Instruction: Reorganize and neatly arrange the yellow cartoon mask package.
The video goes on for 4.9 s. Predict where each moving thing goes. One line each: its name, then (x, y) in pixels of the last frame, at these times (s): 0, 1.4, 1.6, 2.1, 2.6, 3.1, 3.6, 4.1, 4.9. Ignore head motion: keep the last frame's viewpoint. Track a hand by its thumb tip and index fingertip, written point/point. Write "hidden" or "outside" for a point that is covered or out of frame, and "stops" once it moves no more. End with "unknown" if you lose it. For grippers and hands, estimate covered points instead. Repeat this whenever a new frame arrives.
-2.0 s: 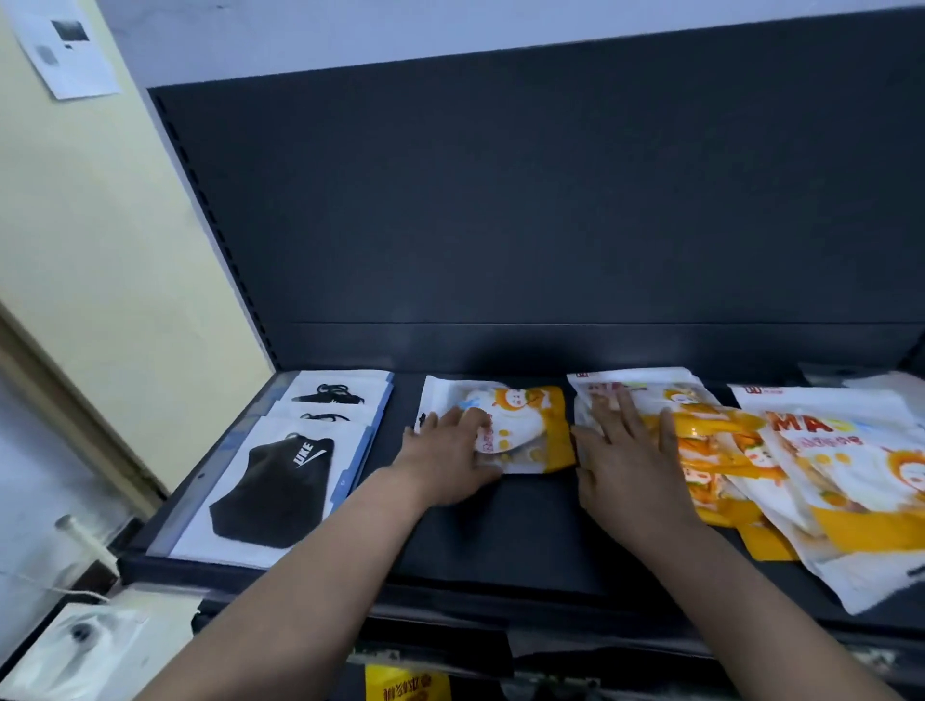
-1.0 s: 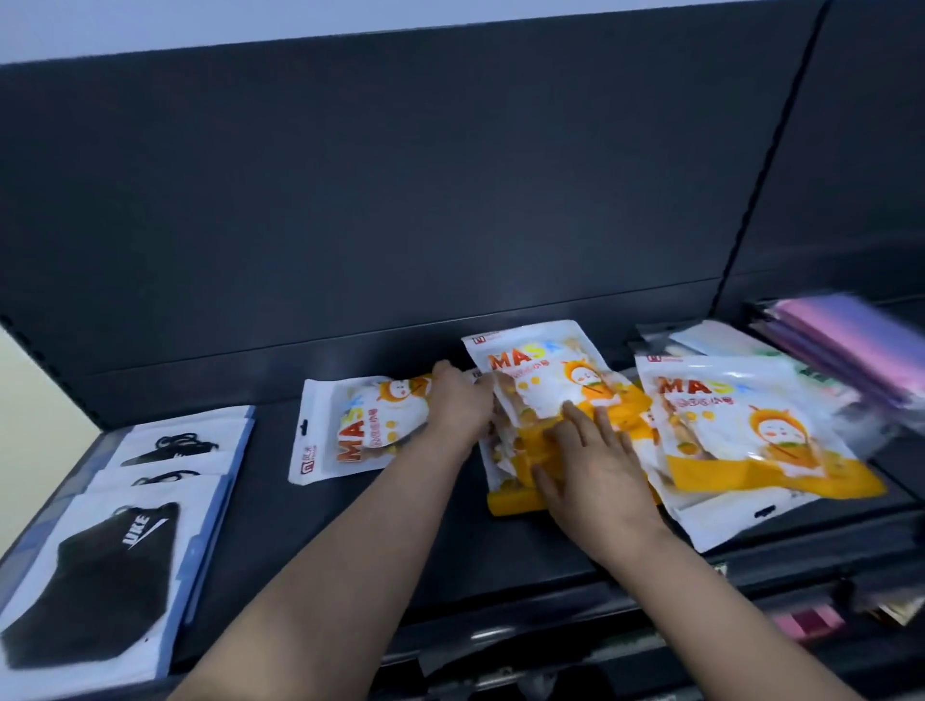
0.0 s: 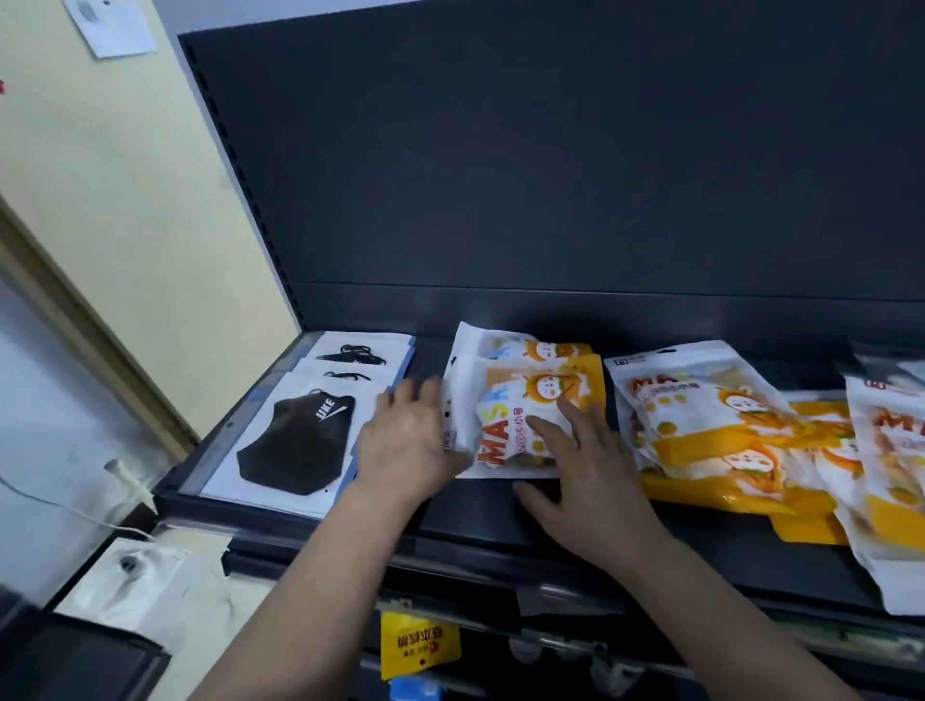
yellow cartoon mask package: (523, 416) (501, 380) stops
yellow cartoon mask package: (701, 409) (785, 418) (764, 405) (505, 464) (510, 462) (514, 465) (482, 458) stops
yellow cartoon mask package: (730, 474) (730, 474) (730, 474) (730, 474) (730, 474) (730, 474) (815, 463) (798, 429) (718, 390)
yellow cartoon mask package: hidden hidden hidden (889, 437) (889, 437) (889, 437) (889, 437) (889, 437) (920, 437)
left hand: (475, 451)/(442, 383) (670, 372)/(634, 344) (679, 371)/(631, 328) (442, 474)/(411, 452) (500, 466)/(455, 406) (543, 402)/(547, 381) (800, 501)/(802, 444) (725, 382)/(708, 356) (739, 427)/(724, 382)
right hand: (521, 482)/(529, 424) (781, 515)/(758, 452) (777, 509)/(766, 437) (539, 490)/(561, 413) (537, 467)/(566, 396) (621, 457)/(603, 426) (810, 502)/(821, 452) (819, 486)/(804, 422) (924, 492)/(924, 435)

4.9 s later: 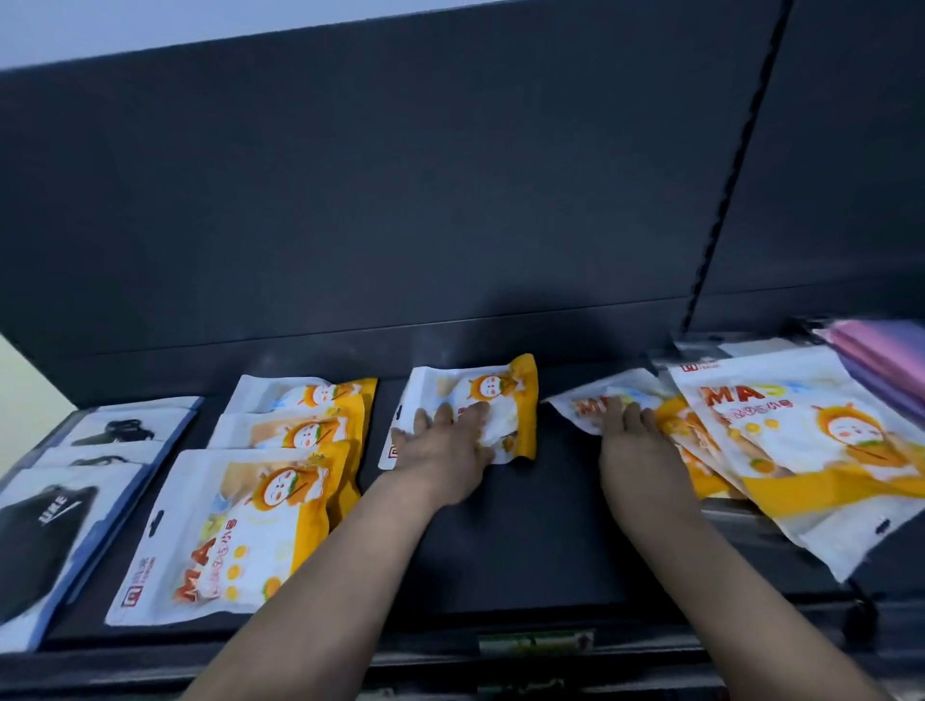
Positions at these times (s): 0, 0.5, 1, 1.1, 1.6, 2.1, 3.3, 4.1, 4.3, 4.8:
yellow cartoon mask package: (465, 412) (484, 378) stops
yellow cartoon mask package: (639, 422) (510, 450) (494, 451) (488, 461) (487, 452) (487, 460) (495, 416) stops
yellow cartoon mask package: (802, 426) (802, 426) (802, 426) (802, 426) (802, 426) (802, 426) (569, 436) (492, 504) stops
left hand: (488, 444)/(482, 400) (410, 399)/(427, 394) (475, 460)/(440, 398) (474, 491)/(443, 418) (477, 490)/(470, 422) (552, 432)/(555, 394) (559, 492)/(518, 456) (495, 579)/(417, 438) (493, 572)/(420, 436) (560, 484)/(512, 406)
right hand: (630, 476)/(632, 423) (515, 529)/(489, 482) (500, 528)/(507, 463) (494, 532)/(506, 484) (481, 512)/(513, 438) (629, 480)/(610, 450) (634, 540)/(623, 452) (489, 591)/(529, 465) (492, 576)/(531, 461) (597, 530)/(596, 468)

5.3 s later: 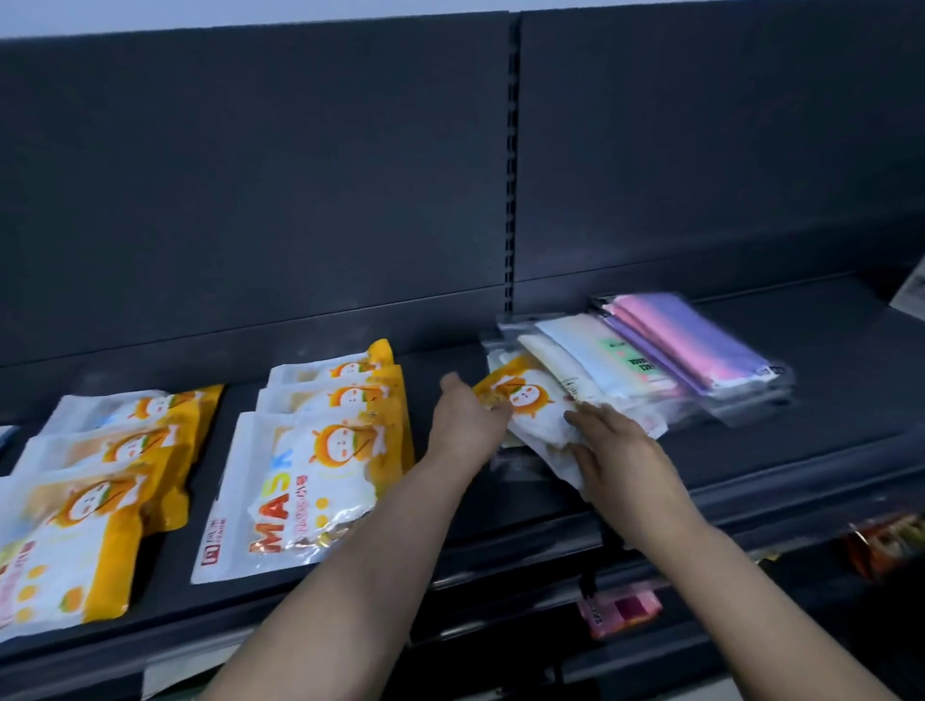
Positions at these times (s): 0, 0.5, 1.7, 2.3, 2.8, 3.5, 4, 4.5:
yellow cartoon mask package: (332, 397) (332, 397) (332, 397) (332, 397) (332, 397) (336, 380) (361, 377) (299, 386)
yellow cartoon mask package: (306, 487) (306, 487) (306, 487) (306, 487) (306, 487) (333, 411) (353, 408) (282, 417)
yellow cartoon mask package: (556, 415) (557, 408) (184, 436) (284, 507) (309, 488) (294, 509) (294, 500) (308, 512)
left hand: (507, 400)/(455, 372) (516, 425)/(528, 423) (161, 451)/(106, 430) (266, 518)/(221, 489) (294, 499)/(227, 436) (286, 379)/(283, 353) (327, 363)/(334, 360) (352, 372)/(373, 365)
right hand: (580, 447)/(569, 412) (564, 417)/(539, 382) (347, 440)/(346, 405) (332, 498)/(382, 442) (362, 490)/(393, 418) (289, 534)/(331, 438) (288, 530)/(331, 430) (373, 455)/(371, 431)

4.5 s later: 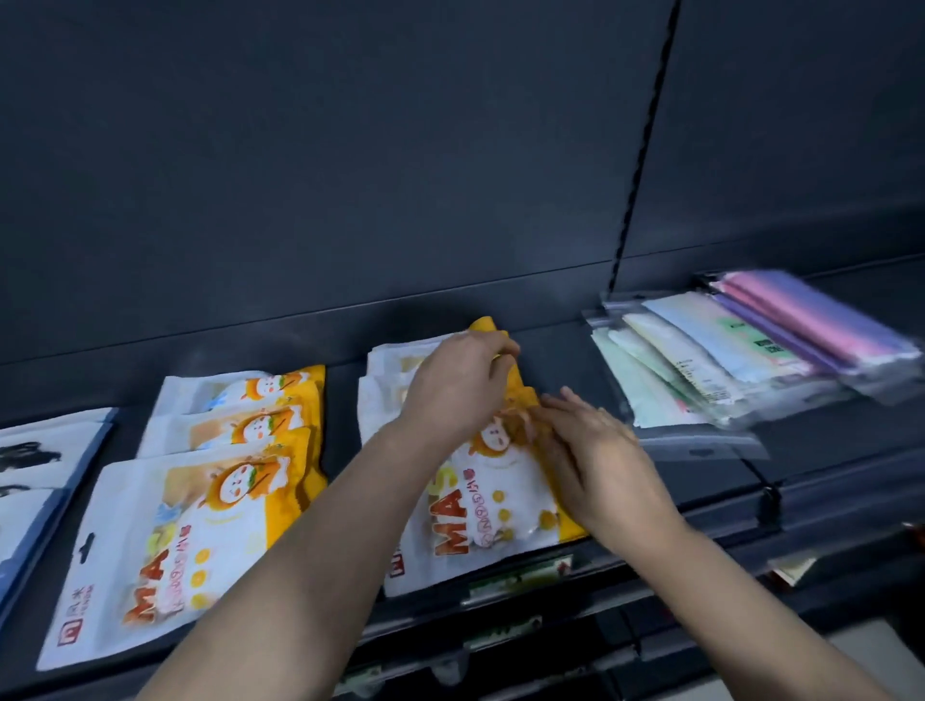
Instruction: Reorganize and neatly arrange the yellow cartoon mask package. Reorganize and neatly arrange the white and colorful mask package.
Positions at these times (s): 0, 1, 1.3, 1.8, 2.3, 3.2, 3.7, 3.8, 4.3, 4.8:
pale green mask in clear bag: (643, 387) (711, 361) (740, 369) (685, 361) (671, 338) (720, 321) (736, 320) stops
cream mask in clear bag: (682, 361) (763, 337) (802, 340) (855, 306) outside outside outside outside outside outside
pale blue mask in clear bag: (730, 338) (817, 320) (886, 303) outside stops
pink and purple mask packs: (809, 321) (896, 310) outside stops
left hand: (504, 349)/(518, 342) (807, 357)/(730, 325) (750, 335)/(705, 310) (651, 327)/(644, 310) (670, 361)/(648, 341) (695, 353)/(665, 323) (645, 375)/(616, 355) (645, 365)/(618, 340) (668, 349)/(651, 328) (772, 322)/(747, 321)
right hand: (542, 435)/(525, 411) (857, 349)/(817, 314) (868, 347)/(829, 322) (810, 367)/(787, 339) (797, 379)/(773, 332) (755, 376)/(725, 350) (690, 380)/(651, 360) (684, 382)/(649, 361) (719, 381)/(695, 348) (839, 378)/(851, 339)

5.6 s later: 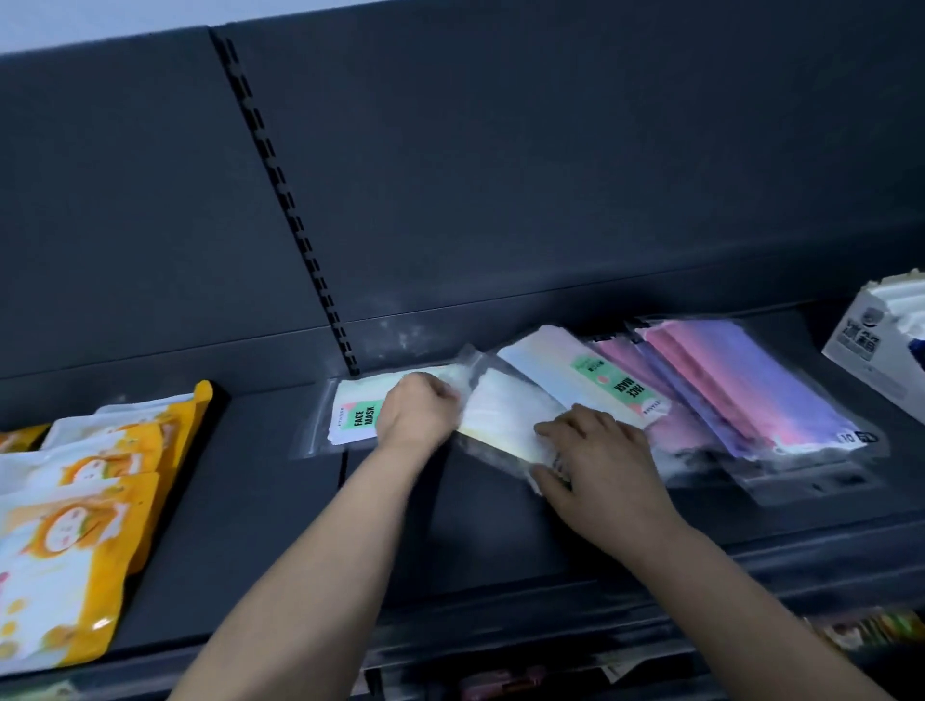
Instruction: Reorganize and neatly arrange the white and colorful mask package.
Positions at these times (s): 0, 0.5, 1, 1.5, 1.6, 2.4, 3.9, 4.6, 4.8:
cream mask in clear bag: (509, 415) (363, 445) (387, 419) (375, 411) (368, 418) (387, 425) (377, 391) stops
pale blue mask in clear bag: (585, 379) (585, 379) (553, 391) (572, 398) (572, 398) (572, 398) (392, 461) (328, 445) (328, 445)
white printed mask in clear bag: hidden hidden hidden hidden hidden hidden (567, 399) (526, 417) (543, 411)
left hand: (446, 398)/(451, 412) (409, 483)/(405, 414) (418, 464)/(420, 405) (371, 468)/(353, 372) (352, 438)/(314, 349) (389, 459)/(396, 405) (417, 491)/(418, 418) (496, 431)/(498, 429) (542, 419)/(516, 403)
right hand: (536, 470)/(537, 432) (461, 464)/(429, 440) (512, 446)/(542, 399) (479, 426)/(445, 406) (473, 395)/(435, 374) (422, 454)/(427, 411) (447, 496)/(437, 457) (579, 480)/(558, 441) (596, 478)/(570, 443)

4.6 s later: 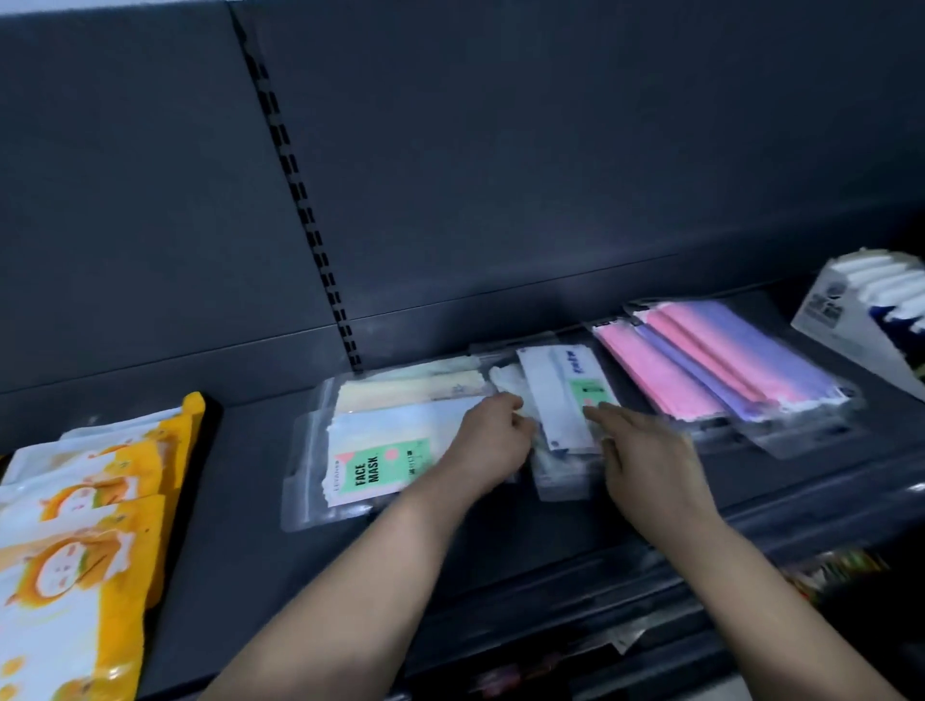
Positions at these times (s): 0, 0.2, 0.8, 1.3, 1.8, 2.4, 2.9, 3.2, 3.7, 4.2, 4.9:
pale blue mask in clear bag: (387, 452) (387, 452) (387, 452) (387, 452) (387, 452) (387, 452) (387, 452) (387, 452) (387, 452) (387, 452) (433, 415)
white printed mask in clear bag: (567, 397) (582, 390) (418, 500) (408, 482) (447, 452) (428, 445) stops
white-green mask in clear bag: (538, 455) (538, 455) (538, 455) (538, 455) (567, 400) (434, 442) (429, 512) (398, 366) (447, 435) (438, 519) (420, 533)
left hand: (528, 416)/(526, 414) (571, 400)/(536, 389) (419, 489)/(416, 410) (389, 548)/(402, 427) (449, 499)/(427, 395) (341, 392)/(343, 394) (335, 492)/(314, 448) (288, 407)/(280, 379) (268, 475)/(314, 429) (409, 527)/(327, 414) (427, 419)/(409, 388)
right hand: (613, 455)/(587, 420) (631, 452)/(600, 421) (438, 527)/(435, 478) (489, 445)/(499, 406) (587, 453)/(572, 403) (579, 476)/(501, 462) (479, 472)/(499, 402) (493, 409)/(543, 336) (533, 442)/(521, 410) (467, 479)/(497, 397) (446, 534)/(427, 458)

